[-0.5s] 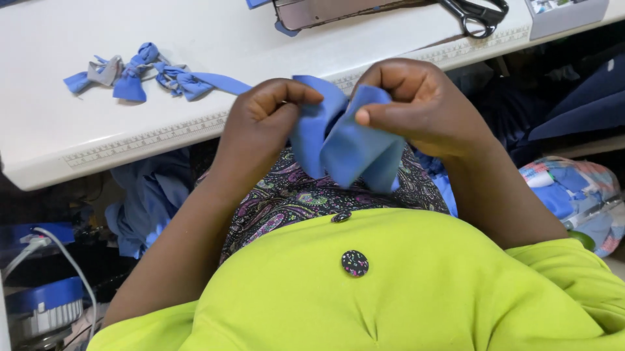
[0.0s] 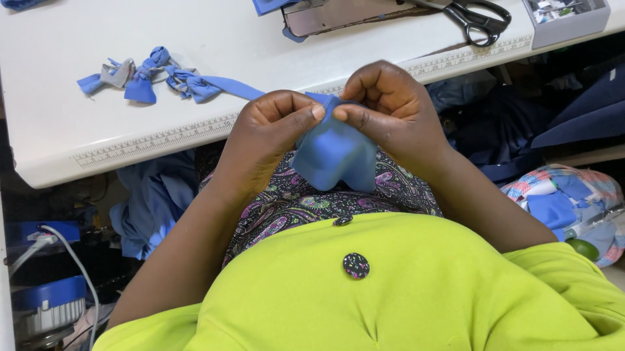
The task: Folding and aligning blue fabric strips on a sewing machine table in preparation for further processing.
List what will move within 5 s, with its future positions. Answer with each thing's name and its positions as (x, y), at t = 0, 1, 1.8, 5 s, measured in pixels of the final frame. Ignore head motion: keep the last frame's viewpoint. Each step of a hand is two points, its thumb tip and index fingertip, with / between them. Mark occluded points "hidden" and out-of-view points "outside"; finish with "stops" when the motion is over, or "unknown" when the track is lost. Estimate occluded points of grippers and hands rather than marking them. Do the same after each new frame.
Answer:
wide blue fabric strip: (334, 148) (307, 136) (318, 136) (273, 26)
left hand: (320, 111)/(323, 118) (294, 86)/(287, 32) (301, 84)/(309, 100) unknown
right hand: (338, 115)/(347, 95) (324, 102)/(330, 94) (321, 86)/(328, 83) outside

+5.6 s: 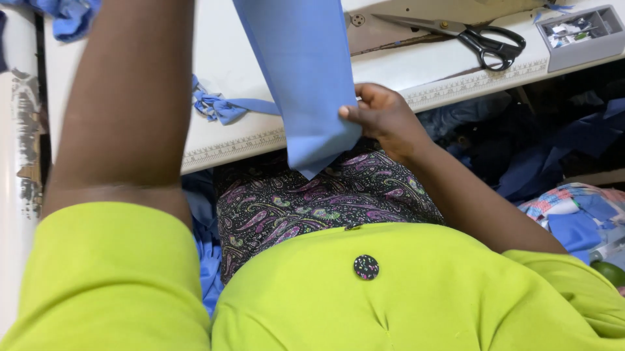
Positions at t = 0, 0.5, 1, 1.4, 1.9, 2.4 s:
wide blue fabric strip: (305, 73) (324, 85) (327, 113) (337, 111) (338, 111) (334, 107)
right hand: (342, 109)/(339, 94) (363, 101)/(366, 83) (360, 167)/(357, 162) (365, 162)/(371, 167) (364, 147)/(361, 150) (364, 140)/(359, 142)

